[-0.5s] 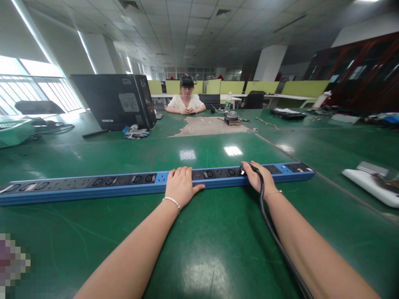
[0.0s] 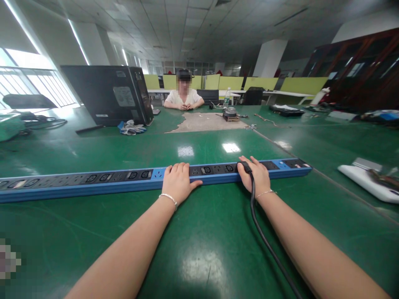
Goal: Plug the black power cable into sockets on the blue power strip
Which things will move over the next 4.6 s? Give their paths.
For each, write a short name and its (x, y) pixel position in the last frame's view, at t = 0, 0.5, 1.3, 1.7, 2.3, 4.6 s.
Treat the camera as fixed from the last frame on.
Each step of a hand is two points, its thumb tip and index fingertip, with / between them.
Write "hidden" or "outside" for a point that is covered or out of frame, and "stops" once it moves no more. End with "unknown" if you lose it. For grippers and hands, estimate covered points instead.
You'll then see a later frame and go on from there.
black power cable: (256, 222) (255, 223) hidden hidden (292, 211) (306, 213)

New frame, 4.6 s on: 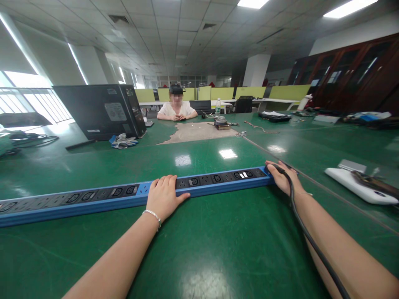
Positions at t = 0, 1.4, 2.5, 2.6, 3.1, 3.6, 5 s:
black power cable: (299, 220) hidden (293, 220) (288, 221) (286, 222) stops

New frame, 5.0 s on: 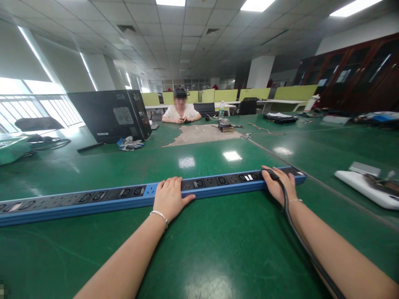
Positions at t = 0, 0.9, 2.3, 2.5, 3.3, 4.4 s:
black power cable: (292, 225) (291, 224) (292, 223) (291, 223) (293, 223) (273, 226)
right hand: (264, 172)/(260, 169) (263, 171)/(259, 169) (264, 171)/(260, 170) (265, 170)/(260, 170) (272, 165)/(267, 163) (239, 170)/(235, 170)

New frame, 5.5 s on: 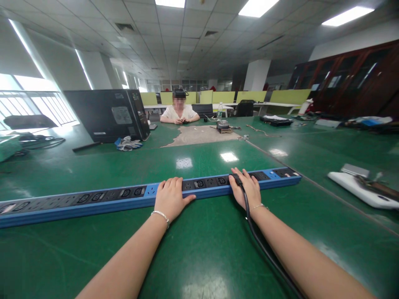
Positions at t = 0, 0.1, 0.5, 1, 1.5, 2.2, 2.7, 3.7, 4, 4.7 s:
black power cable: (251, 227) (252, 227) (252, 226) (256, 226) (198, 233) (192, 237) (192, 238) (190, 234) (185, 233) (132, 247)
left hand: (193, 195)/(183, 179) (193, 195)/(183, 179) (193, 195)/(184, 179) (193, 195)/(184, 180) (186, 191)/(185, 180) (183, 188)/(185, 172) (188, 187)/(193, 178) (190, 186)/(192, 178) (184, 175)/(183, 165) (152, 188)/(154, 179)
right hand: (231, 177)/(230, 170) (231, 177)/(231, 170) (231, 176)/(231, 171) (230, 171)/(230, 166) (186, 175)/(187, 177) (185, 184)/(186, 179) (199, 200)/(192, 181) (198, 195)/(193, 181) stops

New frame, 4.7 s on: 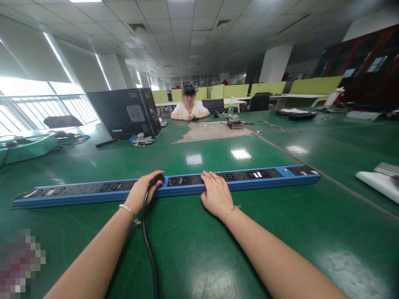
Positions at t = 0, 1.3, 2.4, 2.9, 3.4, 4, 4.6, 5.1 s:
black power cable: (145, 233) (150, 235) (107, 241) (107, 242) (110, 240) (112, 241) (111, 241) hidden
left hand: (162, 181)/(163, 173) (161, 180)/(161, 172) (128, 186)/(129, 178) stops

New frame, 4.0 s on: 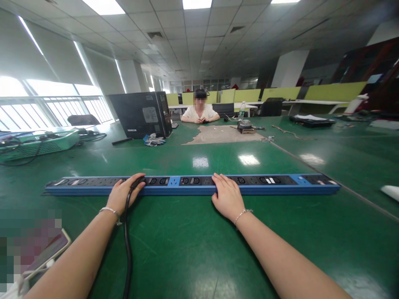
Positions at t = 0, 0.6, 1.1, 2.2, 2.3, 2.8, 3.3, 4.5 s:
black power cable: (127, 232) (125, 232) hidden (155, 232) (156, 231) (156, 232) (154, 227) (189, 230)

